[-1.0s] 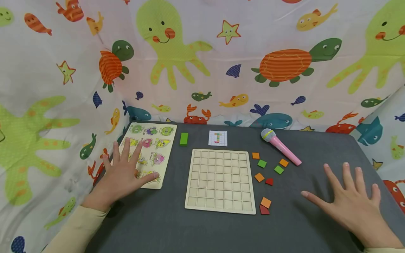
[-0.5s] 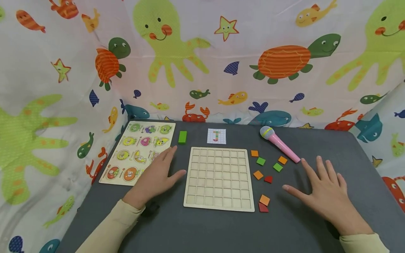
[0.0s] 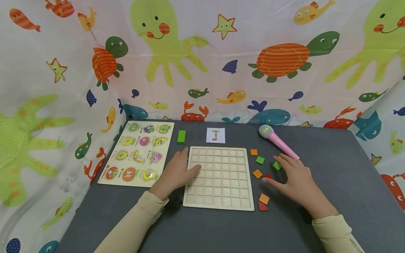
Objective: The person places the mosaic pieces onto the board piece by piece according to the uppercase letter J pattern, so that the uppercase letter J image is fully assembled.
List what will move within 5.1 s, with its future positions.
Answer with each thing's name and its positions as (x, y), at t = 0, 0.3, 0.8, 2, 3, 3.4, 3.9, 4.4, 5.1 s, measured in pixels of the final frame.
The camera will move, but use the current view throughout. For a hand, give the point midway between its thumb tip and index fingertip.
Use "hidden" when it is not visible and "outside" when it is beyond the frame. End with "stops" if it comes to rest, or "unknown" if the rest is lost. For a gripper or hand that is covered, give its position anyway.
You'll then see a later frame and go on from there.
orange square tile: (258, 174) (258, 174) (258, 174) (257, 172) (215, 156) (210, 159) stops
right hand: (269, 168) (260, 170) (256, 171) (260, 174) (219, 157) (213, 158) stops

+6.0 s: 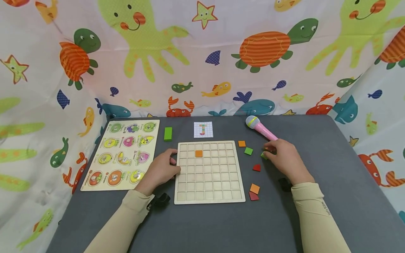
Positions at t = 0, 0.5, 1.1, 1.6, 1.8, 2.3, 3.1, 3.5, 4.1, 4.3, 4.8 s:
orange square tile: (268, 148) (269, 148) (268, 148) (266, 148) (256, 148) (219, 149) (214, 152) stops
right hand: (263, 151) (271, 149) (270, 150) (268, 150) (258, 150) (222, 150) (217, 152) (217, 152) (240, 150) (255, 152) (263, 155)

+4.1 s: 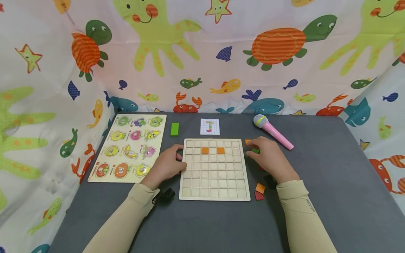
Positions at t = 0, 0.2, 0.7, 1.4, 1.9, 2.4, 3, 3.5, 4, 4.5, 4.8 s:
green square tile: (272, 155) (272, 155) (271, 155) (272, 155) (272, 155) (265, 154) (218, 150) (212, 151) stops
right hand: (248, 149) (263, 152) (271, 155) (270, 155) (271, 156) (264, 155) (220, 150) (213, 151) (212, 150) (233, 145) (247, 143)

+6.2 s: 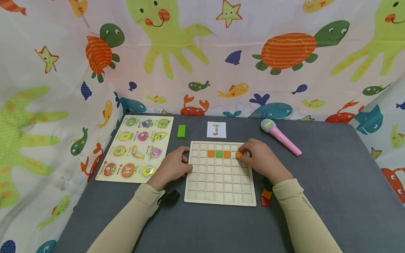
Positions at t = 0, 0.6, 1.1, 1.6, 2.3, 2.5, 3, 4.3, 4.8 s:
orange square tile: (239, 155) (220, 160) stops
green square tile: (262, 155) (262, 155) (262, 155) (262, 155) (262, 155) (262, 154) (262, 153) (259, 154) (237, 159)
right hand: (239, 155) (221, 160) (220, 160) (220, 160) (222, 160) (234, 155) (260, 152) (261, 154) (240, 160)

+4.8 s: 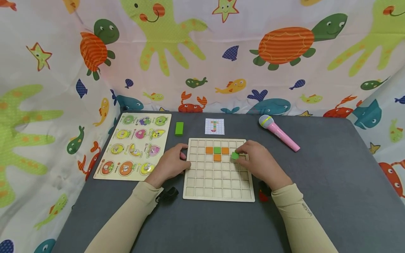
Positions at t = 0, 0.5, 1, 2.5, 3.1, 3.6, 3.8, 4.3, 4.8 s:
green square tile: (235, 156) (218, 164) stops
right hand: (238, 157) (221, 165) (220, 165) (228, 157) (259, 172) (268, 189) (267, 189) (265, 188) (264, 186)

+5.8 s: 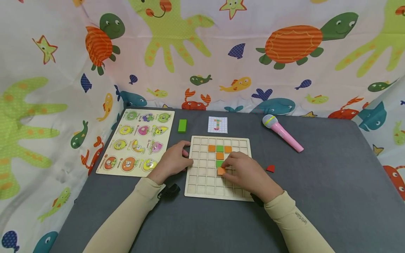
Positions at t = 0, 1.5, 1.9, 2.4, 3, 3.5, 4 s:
right hand: (224, 172) (224, 172) (225, 171) (246, 169) (269, 189) (264, 197) (263, 198)

